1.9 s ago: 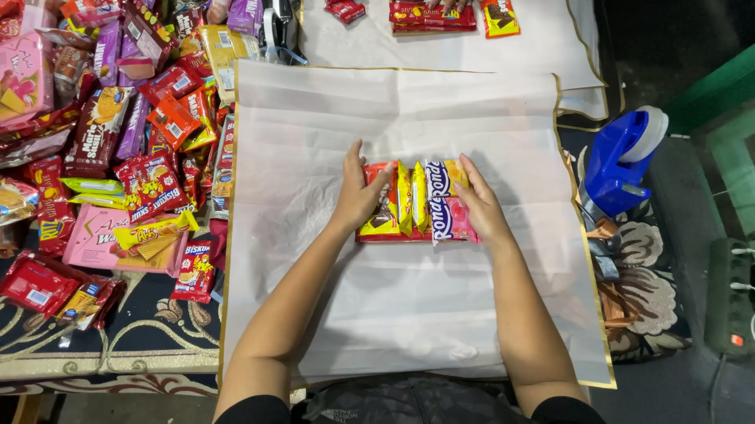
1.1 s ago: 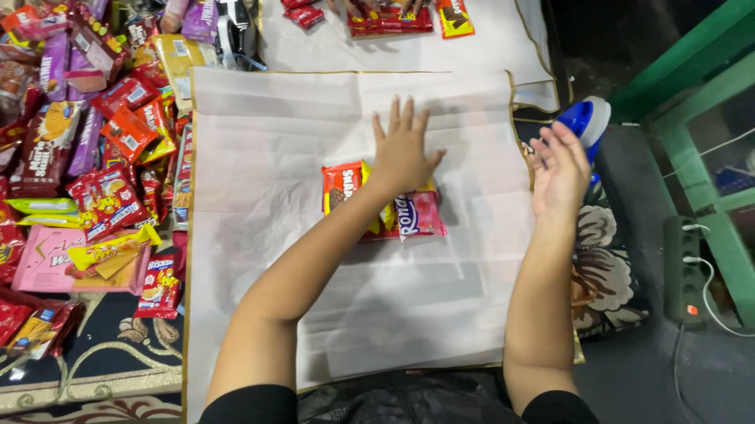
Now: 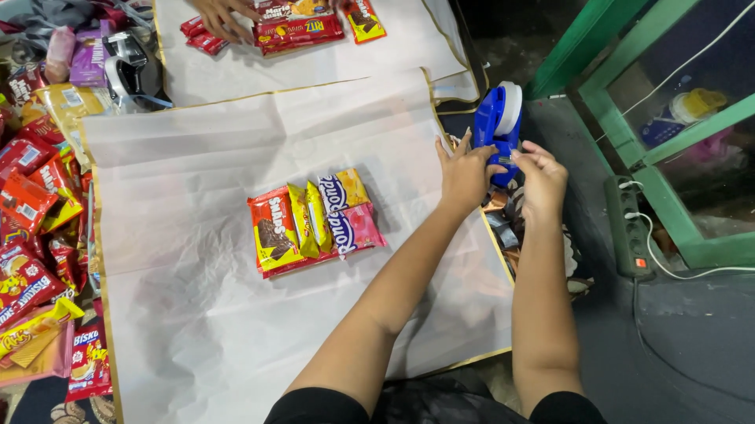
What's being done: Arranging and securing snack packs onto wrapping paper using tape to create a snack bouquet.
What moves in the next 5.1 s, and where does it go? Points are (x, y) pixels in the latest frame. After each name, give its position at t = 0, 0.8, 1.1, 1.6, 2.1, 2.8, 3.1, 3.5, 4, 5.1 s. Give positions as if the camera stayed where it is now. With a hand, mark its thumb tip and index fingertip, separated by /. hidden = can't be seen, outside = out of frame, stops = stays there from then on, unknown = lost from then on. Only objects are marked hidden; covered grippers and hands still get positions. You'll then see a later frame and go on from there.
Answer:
clear tape strip: hidden (516, 214) (509, 230) (509, 239) (506, 244) (500, 247) (451, 186) (299, 170) (288, 181) (295, 192)
left hand: (504, 168)/(496, 152) (505, 170)/(495, 151) (507, 165)/(497, 150) (511, 166)/(495, 150) (506, 161)/(504, 182) (496, 170)/(494, 175) (422, 106)/(424, 99) (191, 154)/(175, 151) (190, 199)/(187, 196) (208, 208)/(197, 209)
right hand: (510, 155)/(513, 155) (519, 263)/(519, 273) (513, 298)/(516, 308) (521, 333)/(521, 344) (516, 334)/(519, 350) (505, 337)/(507, 346) (493, 286)/(489, 287) (398, 184)/(397, 180) (381, 165)/(380, 162) (382, 179)/(373, 152)

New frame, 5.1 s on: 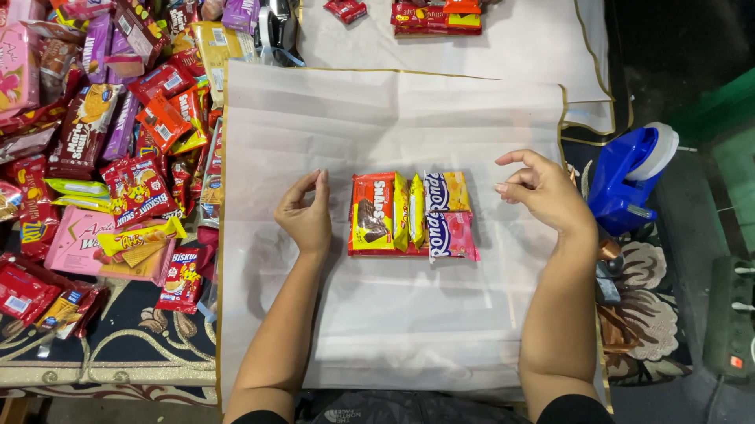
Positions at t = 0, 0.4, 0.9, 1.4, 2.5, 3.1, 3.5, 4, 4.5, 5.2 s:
clear tape strip: (410, 180) (411, 181) (405, 181) (406, 184) (406, 190) (410, 198) stops
left hand: (327, 174)/(318, 171) (325, 173)/(319, 171) (320, 174)/(319, 179) (326, 179)/(321, 182) (331, 186)/(327, 189) (347, 199)/(343, 199) (353, 197)/(345, 201) (354, 200)/(339, 210) (338, 188)/(331, 181) (475, 232)/(465, 176)
right hand: (501, 191)/(499, 161) (502, 192)/(499, 163) (495, 188)/(491, 165) (494, 192)/(489, 172) (489, 199)/(484, 185) (476, 206)/(471, 202) (471, 204)/(468, 202) stops

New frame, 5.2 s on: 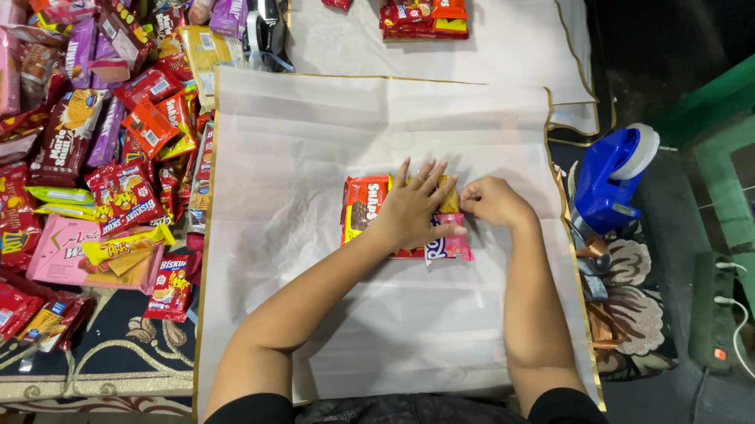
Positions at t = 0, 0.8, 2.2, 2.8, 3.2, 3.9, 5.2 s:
clear tape strip: hidden hidden hidden hidden hidden (621, 193) (561, 230)
left hand: (465, 234)/(455, 179) (459, 240)/(449, 185) (461, 241)/(449, 183) (462, 227)/(450, 183) (543, 222)/(561, 178) (610, 212)/(608, 191) (583, 185)/(586, 175)
right hand: (459, 205)/(460, 204) (460, 207)/(450, 202) (459, 212)/(450, 203) (515, 208)/(512, 182) (633, 203)/(635, 198) (621, 189)/(625, 189) (540, 272)/(533, 281)

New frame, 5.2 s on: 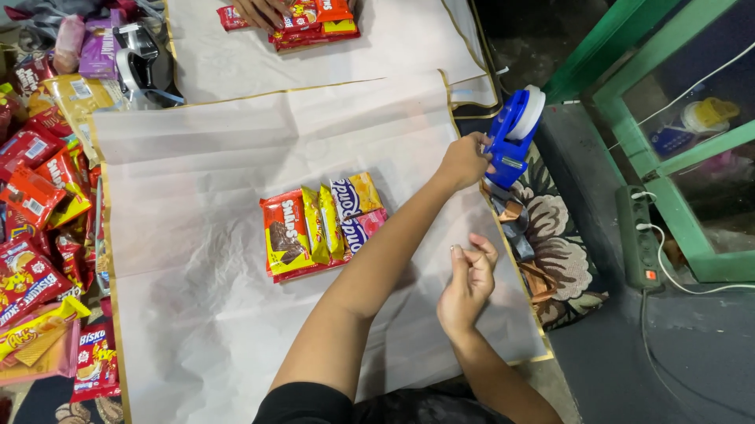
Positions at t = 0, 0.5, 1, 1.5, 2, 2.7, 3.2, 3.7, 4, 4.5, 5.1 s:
clear tape strip: (474, 203) (472, 229) (472, 237) (470, 226) (340, 190) (310, 216) (303, 227) (308, 249) (313, 242) stops
left hand: (489, 155)/(491, 145) (511, 153)/(493, 174) (508, 165)/(502, 177) (486, 151)/(493, 156) (252, 135)/(244, 136) (220, 226)/(206, 229) (195, 245)/(202, 255) (212, 260)/(216, 266) (217, 261)/(221, 269) (224, 258)/(228, 265) (227, 256)/(233, 262)
right hand: (457, 249)/(453, 259) (446, 292)/(445, 298) (445, 309)/(446, 314) (452, 301)/(450, 301) (431, 238)/(428, 237) (401, 206)/(395, 202) (401, 207)/(402, 211) (397, 244)/(390, 222) (404, 222)/(401, 218) (403, 222)/(403, 226) (404, 223)/(404, 227)

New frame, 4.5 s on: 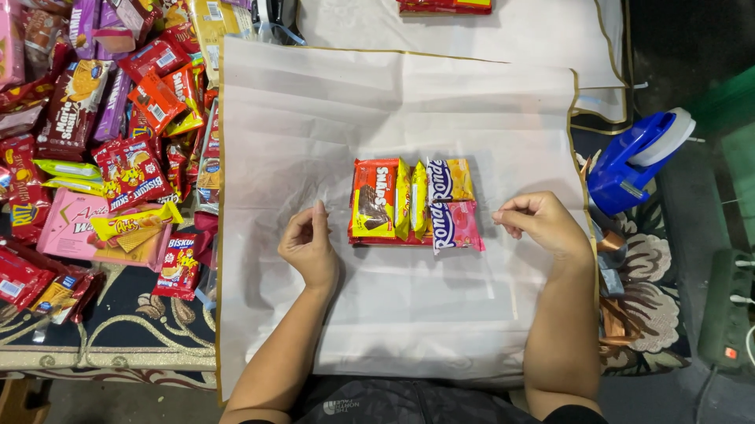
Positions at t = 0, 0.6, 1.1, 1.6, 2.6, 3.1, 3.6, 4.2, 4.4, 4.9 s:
left hand: (321, 203)/(323, 211) (324, 203)/(326, 209) (327, 203)/(329, 209) (342, 205)/(340, 211) (351, 205)/(350, 212) (352, 206)/(352, 212) (353, 207)/(352, 213) (351, 207)/(350, 213) (349, 208)/(350, 216) (353, 215)/(352, 224)
right hand: (498, 217)/(497, 220) (499, 218)/(497, 223) (496, 221)/(494, 224) (485, 225)/(482, 224) (476, 226)/(468, 225) (473, 231)/(468, 226) (450, 167)/(449, 146) (421, 171)/(433, 157) stops

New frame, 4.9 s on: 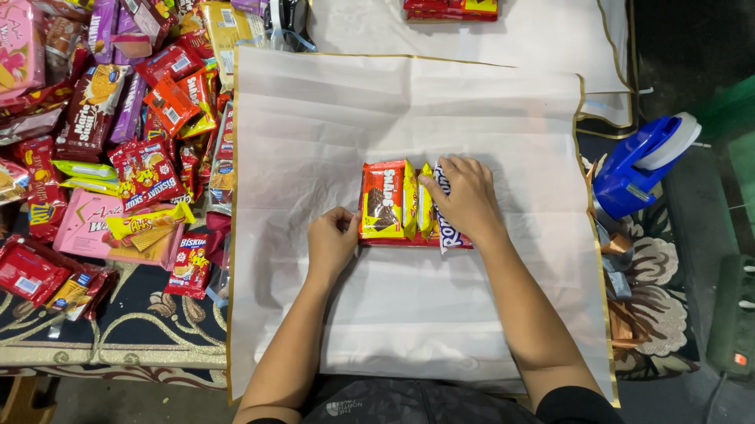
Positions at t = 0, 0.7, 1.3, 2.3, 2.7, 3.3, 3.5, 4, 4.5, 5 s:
left hand: (360, 218)/(358, 227) (338, 201)/(340, 195) (448, 216)/(443, 172) (443, 233)/(436, 181) (442, 232)/(432, 181) (449, 239)/(443, 183) (444, 239)/(442, 187) (438, 239)/(442, 188) (444, 240)/(442, 180) (444, 242)/(442, 185)
right hand: (423, 177)/(439, 160) (447, 162)/(449, 147) (474, 177)/(464, 156) (442, 208)/(441, 173) (441, 209)/(442, 174) (445, 204)/(444, 173) (444, 205)/(440, 174) (443, 229)/(441, 181) (456, 207)/(459, 167) (475, 187)/(466, 163)

